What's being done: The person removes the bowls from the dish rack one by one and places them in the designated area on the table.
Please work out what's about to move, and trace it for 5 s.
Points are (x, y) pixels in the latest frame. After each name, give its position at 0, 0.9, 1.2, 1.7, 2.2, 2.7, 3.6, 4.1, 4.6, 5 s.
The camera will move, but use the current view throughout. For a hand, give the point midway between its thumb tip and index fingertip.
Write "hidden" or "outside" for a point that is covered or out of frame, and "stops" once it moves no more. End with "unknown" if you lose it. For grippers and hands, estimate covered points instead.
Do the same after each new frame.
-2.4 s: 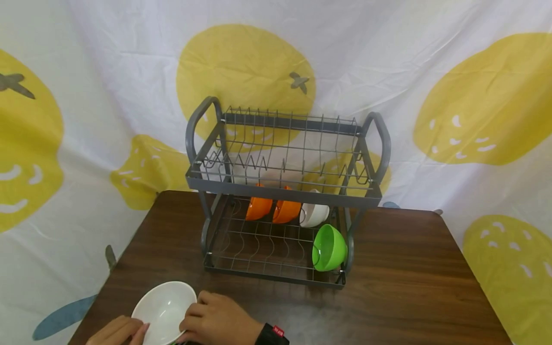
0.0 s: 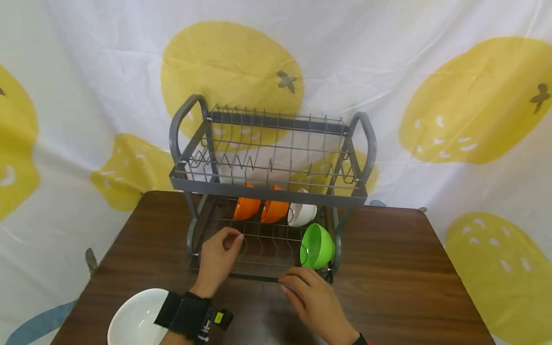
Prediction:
orange bowl: (248, 204) (249, 203) (249, 203) (249, 201) (257, 210) (266, 219) (277, 262) (281, 296) (282, 318) (280, 324)
left hand: (241, 231) (244, 201) (244, 201) (241, 197) (251, 208) (259, 230) (260, 276) (267, 313) (266, 336) (261, 343)
right hand: (276, 275) (293, 276) (294, 277) (284, 261) (272, 238) (280, 231) (284, 280) (287, 315) (286, 335) (287, 338)

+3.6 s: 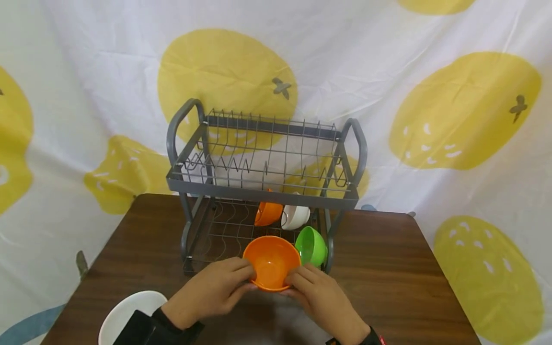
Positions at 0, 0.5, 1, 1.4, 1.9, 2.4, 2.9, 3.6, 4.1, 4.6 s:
orange bowl: (272, 263) (275, 296) (276, 318) (274, 324) (271, 328) stops
left hand: (255, 277) (261, 313) (260, 337) (255, 344) outside unknown
right hand: (278, 281) (281, 315) (280, 336) (280, 338) unknown

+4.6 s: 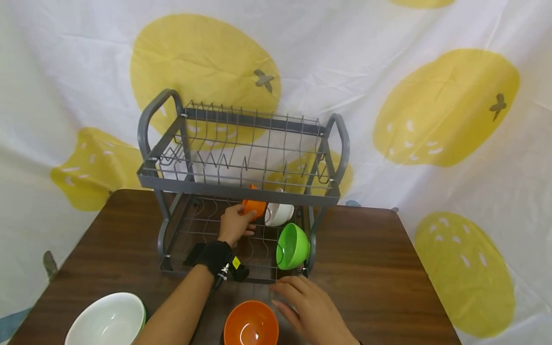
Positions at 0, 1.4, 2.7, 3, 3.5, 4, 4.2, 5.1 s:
orange bowl: (254, 204) (262, 224) (259, 276) (258, 295) (254, 318) (251, 324) stops
left hand: (250, 205) (244, 234) (237, 290) (237, 310) (233, 333) (230, 336) stops
right hand: (268, 286) (265, 232) (266, 294) (266, 313) (260, 339) stops

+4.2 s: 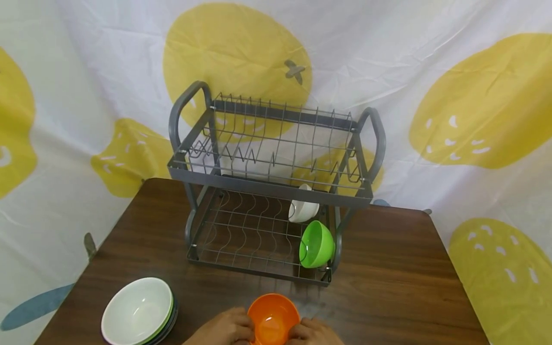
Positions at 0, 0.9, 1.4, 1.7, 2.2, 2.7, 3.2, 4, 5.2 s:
orange bowl: (273, 320) (271, 325) (276, 339) stops
small white bowl: (304, 207) (304, 207) (304, 207) (304, 207) (304, 207) (306, 204) (305, 206) (297, 211) (292, 248)
left hand: (252, 330) (252, 329) (264, 298) (278, 267) (291, 220) (299, 212) (299, 210) (281, 213) (269, 256)
right hand: (281, 337) (281, 336) (290, 320) (299, 314) (305, 316) (315, 291) (310, 256) (301, 219) (300, 268)

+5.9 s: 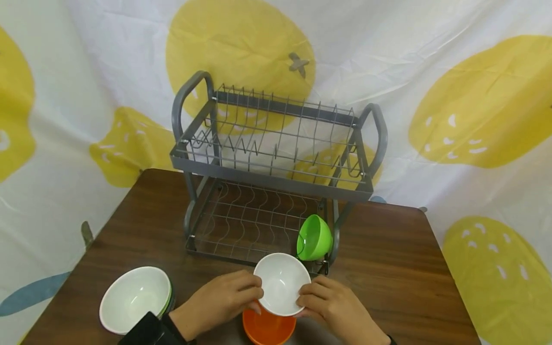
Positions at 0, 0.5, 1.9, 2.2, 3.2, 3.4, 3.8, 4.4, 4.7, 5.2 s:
small white bowl: (281, 284) (274, 301) (268, 312) (271, 326) stops
small green bowl: (315, 238) (315, 238) (315, 238) (315, 238) (318, 238) (318, 238) (318, 242) (310, 248) (298, 255) (280, 282)
left hand: (259, 295) (250, 305) (249, 317) (263, 283) (316, 249) (317, 249) (309, 244) (288, 250) (272, 257) (249, 280)
right hand: (291, 301) (282, 314) (276, 321) (285, 303) (325, 252) (325, 252) (321, 243) (315, 249) (307, 267) (290, 295)

